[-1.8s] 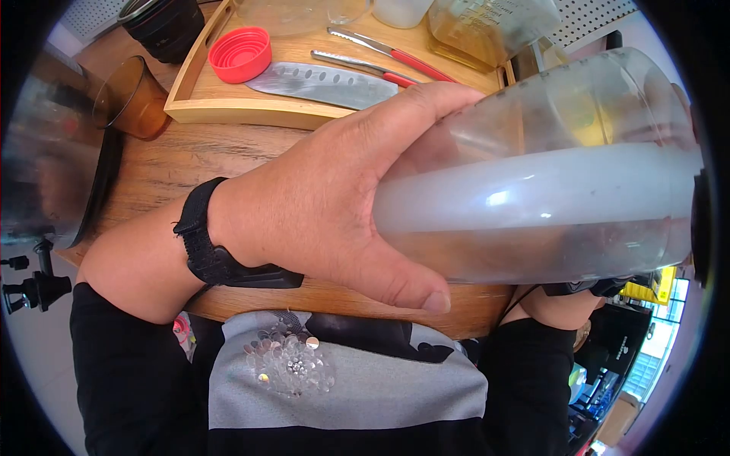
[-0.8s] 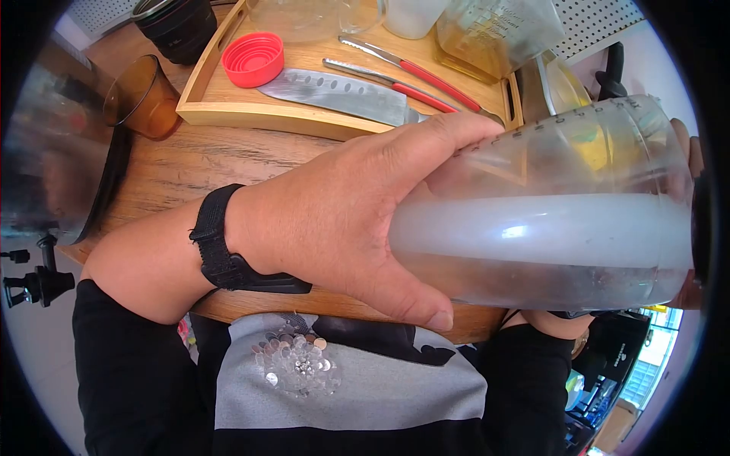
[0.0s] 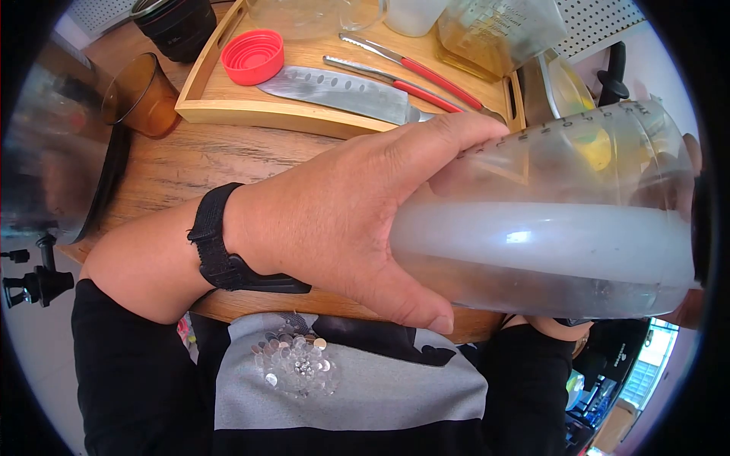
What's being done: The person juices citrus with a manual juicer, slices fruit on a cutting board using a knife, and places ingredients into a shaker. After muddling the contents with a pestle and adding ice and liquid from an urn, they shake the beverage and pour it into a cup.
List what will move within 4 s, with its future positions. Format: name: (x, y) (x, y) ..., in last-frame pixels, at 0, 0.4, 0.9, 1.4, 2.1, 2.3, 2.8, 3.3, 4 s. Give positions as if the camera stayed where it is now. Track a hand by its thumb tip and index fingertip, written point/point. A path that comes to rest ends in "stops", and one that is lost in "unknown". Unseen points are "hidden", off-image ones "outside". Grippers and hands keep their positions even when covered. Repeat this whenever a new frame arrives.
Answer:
clear plastic shaker cup: (547, 219) (545, 217) (547, 219) (550, 221) (547, 216) (547, 216) (544, 216) (542, 212) (536, 206)
frosted white plastic pestle: (565, 239) (567, 240) (566, 242) (566, 242) (568, 234) (568, 234) (564, 231) (561, 220) (560, 208)

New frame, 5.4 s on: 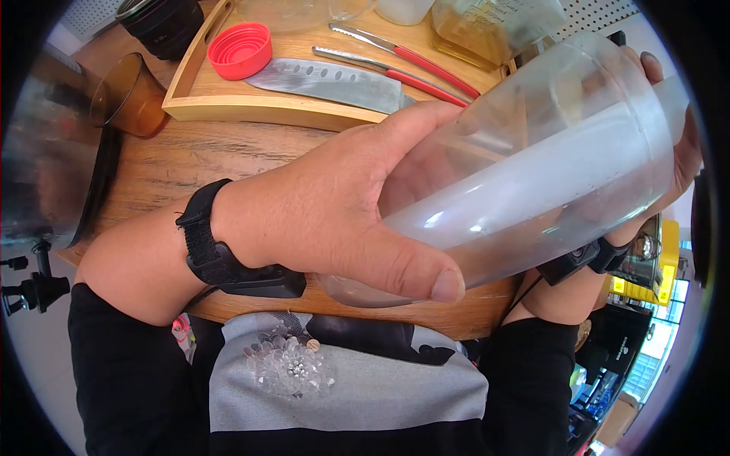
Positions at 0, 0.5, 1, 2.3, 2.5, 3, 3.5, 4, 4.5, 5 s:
clear plastic shaker cup: hidden (527, 192) (548, 199) (550, 227) (551, 227) (550, 226) (543, 215) (471, 252) (527, 191) (523, 211)
frosted white plastic pestle: (547, 177) (557, 190) (569, 222) (577, 236) (578, 236) (576, 235) (649, 256) hidden hidden hidden

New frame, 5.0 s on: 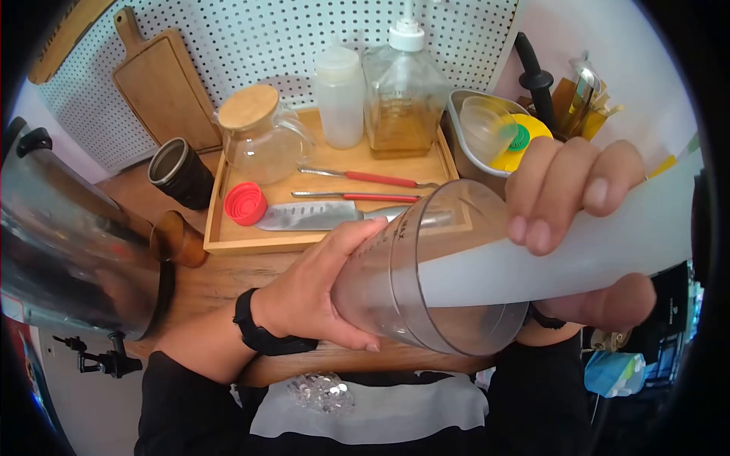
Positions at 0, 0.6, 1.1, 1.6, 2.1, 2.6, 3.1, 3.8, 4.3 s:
clear plastic shaker cup: (428, 270) (437, 286) (442, 291) (444, 290) (446, 280) (417, 269) (376, 232) (344, 252) (314, 281)
frosted white plastic pestle: (559, 256) (525, 270) (526, 289) (527, 279) (519, 285) (573, 244) (628, 169) hidden (622, 77)
left hand: (377, 344)/(388, 217) (372, 349)/(389, 227) (375, 353)/(390, 230) (373, 353)/(392, 230) (371, 348)/(390, 226) (370, 350)/(383, 229) (374, 342)/(368, 203) (354, 352)/(347, 213) (335, 355)/(335, 219)
right hand: (635, 341)/(609, 193) (609, 347)/(600, 214) (598, 383)/(619, 245) (600, 364)/(599, 232) (602, 383)/(608, 237) (577, 368)/(585, 204) (667, 232)/(632, 149) unknown

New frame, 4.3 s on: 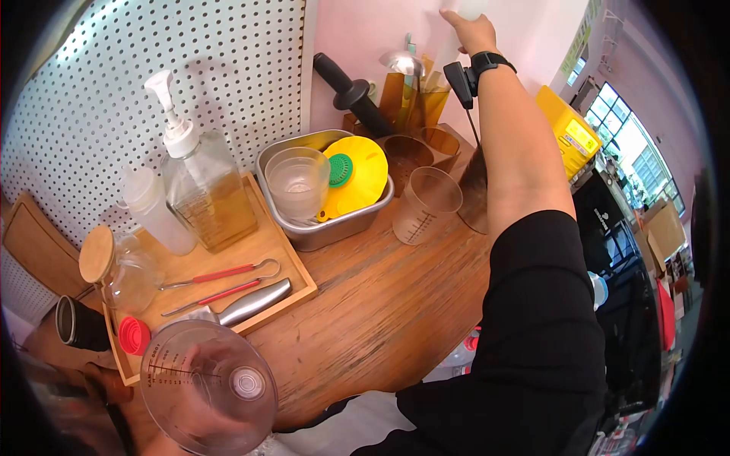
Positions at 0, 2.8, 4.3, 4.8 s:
clear plastic shaker cup: (211, 385) (217, 322) (220, 208) (211, 213)
frosted white plastic pestle: (452, 43) (458, 67) stops
right hand: (441, 12)/(458, 17) (371, 298)/(364, 290) (202, 231)/(217, 156) (201, 235)/(216, 155)

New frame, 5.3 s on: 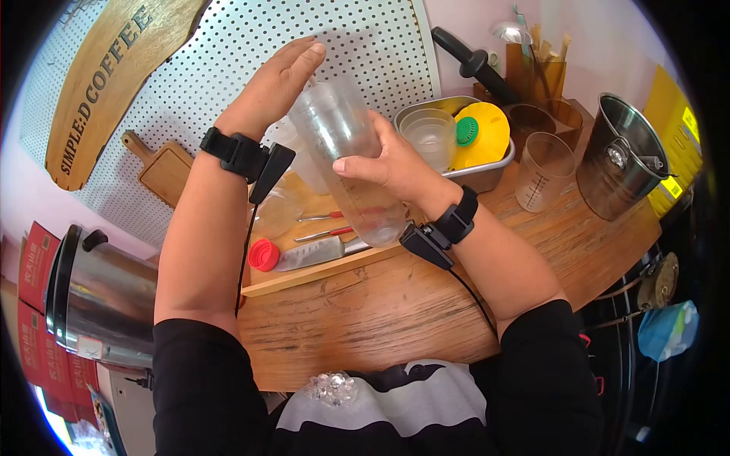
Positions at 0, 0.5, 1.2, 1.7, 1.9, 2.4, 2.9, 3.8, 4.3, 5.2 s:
clear plastic shaker cup: (348, 162) (346, 162) (350, 163) (350, 163) (350, 163) (351, 163) (352, 164) (353, 163) (353, 163) (361, 169)

